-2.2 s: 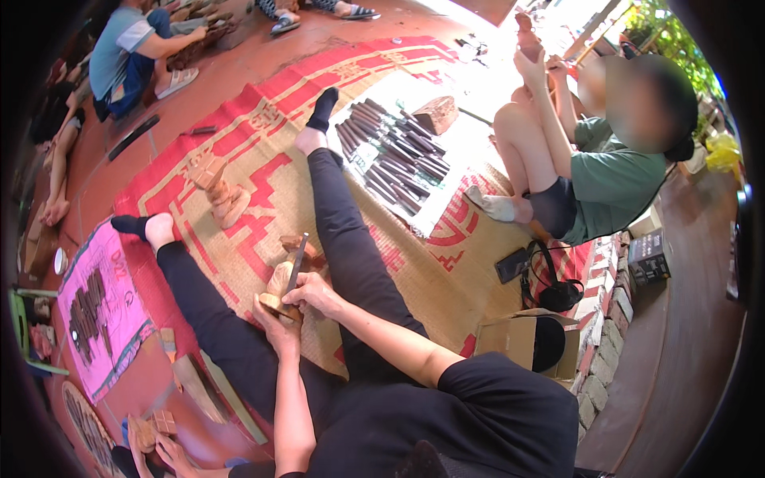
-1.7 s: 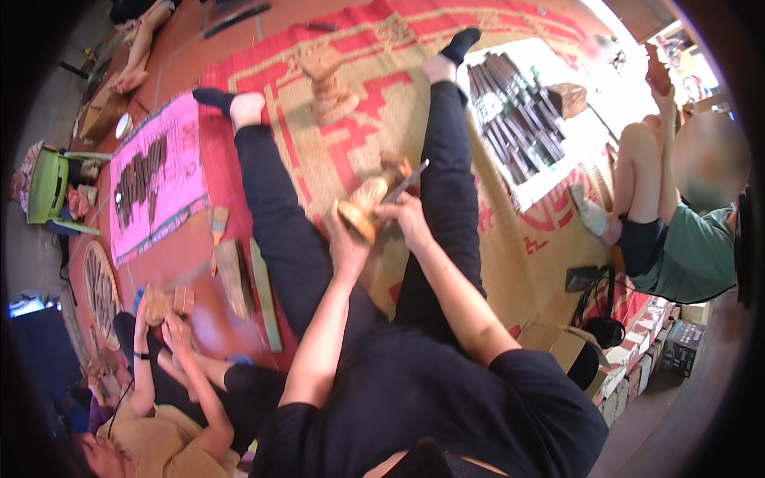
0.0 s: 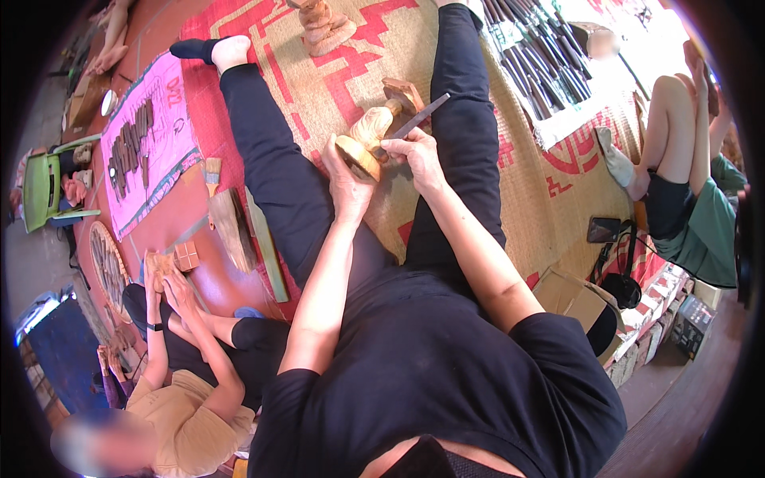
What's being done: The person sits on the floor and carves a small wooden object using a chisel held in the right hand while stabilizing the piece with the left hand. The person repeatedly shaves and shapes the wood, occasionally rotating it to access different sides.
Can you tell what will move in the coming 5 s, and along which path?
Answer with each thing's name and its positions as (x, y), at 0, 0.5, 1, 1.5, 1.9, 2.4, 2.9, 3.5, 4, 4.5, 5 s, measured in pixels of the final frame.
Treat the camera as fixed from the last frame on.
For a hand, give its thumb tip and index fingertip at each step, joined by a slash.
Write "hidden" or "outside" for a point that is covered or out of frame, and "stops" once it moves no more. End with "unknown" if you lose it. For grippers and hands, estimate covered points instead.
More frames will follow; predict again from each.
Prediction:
dark flat metal chisel: (414, 122) (410, 120) (410, 117) (409, 116) (426, 113) (412, 116) (405, 107) stops
left hand: (379, 166)/(333, 135) (378, 167)/(330, 134) (388, 178)/(347, 136) (343, 147)/(343, 136) (357, 145)/(350, 131) (355, 141)/(352, 126) (345, 130)/(349, 124) (355, 146)/(336, 135) (383, 165)/(337, 138) stops
right hand: (385, 142)/(391, 140) (380, 143)/(384, 139) (384, 144)/(385, 136) (381, 142)/(384, 136) (389, 143)/(393, 139) (389, 134)/(393, 131) (381, 130)/(384, 126) stops

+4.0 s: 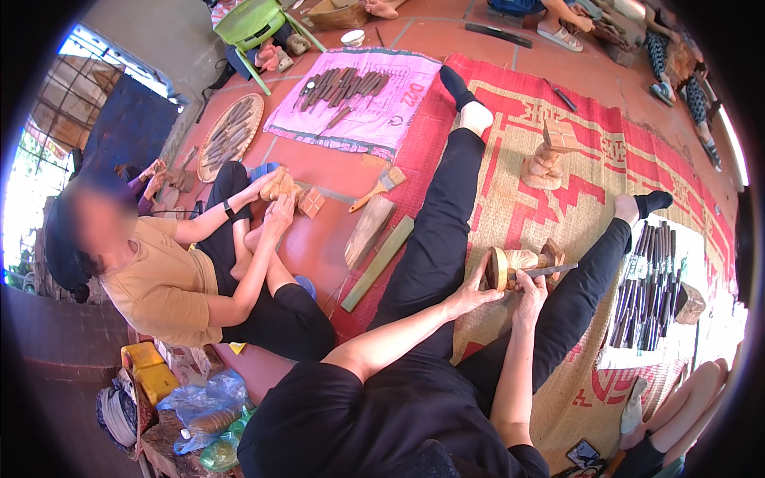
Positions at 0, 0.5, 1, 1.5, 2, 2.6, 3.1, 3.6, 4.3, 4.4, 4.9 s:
dark flat metal chisel: (547, 271) (547, 271) (547, 272) (546, 271) (547, 274) (547, 275) (549, 283) (547, 291) stops
left hand: (503, 294)/(489, 248) (497, 303)/(488, 252) (497, 298)/(487, 248) (498, 292)/(504, 243) stops

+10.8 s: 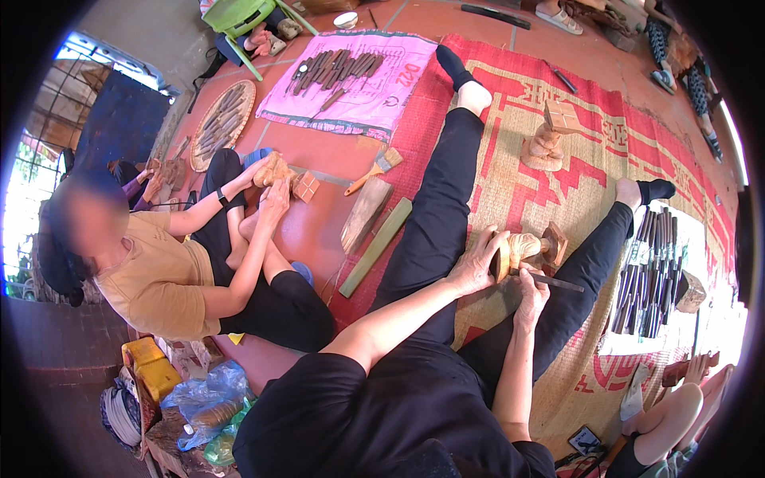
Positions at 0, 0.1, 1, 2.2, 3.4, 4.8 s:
dark flat metal chisel: (551, 281) (551, 281) (550, 280) (553, 280) (553, 274) (551, 263)
right hand: (521, 273)/(523, 270) (522, 272)/(524, 268) (520, 273)/(523, 271) (523, 273)/(526, 267) (528, 265)/(530, 259) (522, 258)/(526, 252)

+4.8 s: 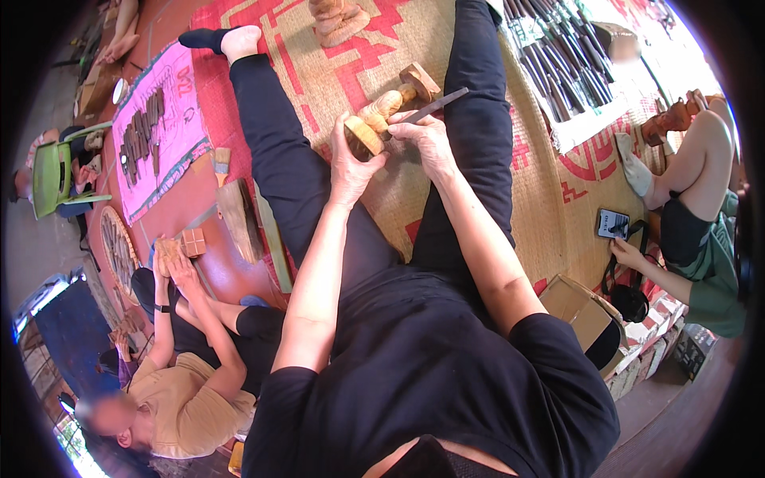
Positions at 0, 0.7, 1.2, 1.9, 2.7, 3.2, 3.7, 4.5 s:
left hand: (384, 155)/(347, 114) (387, 156)/(348, 115) (389, 156)/(349, 114) (388, 158)/(350, 117) (391, 159)/(352, 119) (391, 160)/(355, 122) (392, 159)/(356, 122) (393, 163)/(361, 124)
right hand: (394, 131)/(394, 121) (389, 141)/(389, 126) (393, 133)/(396, 123) (396, 138)/(399, 126) stops

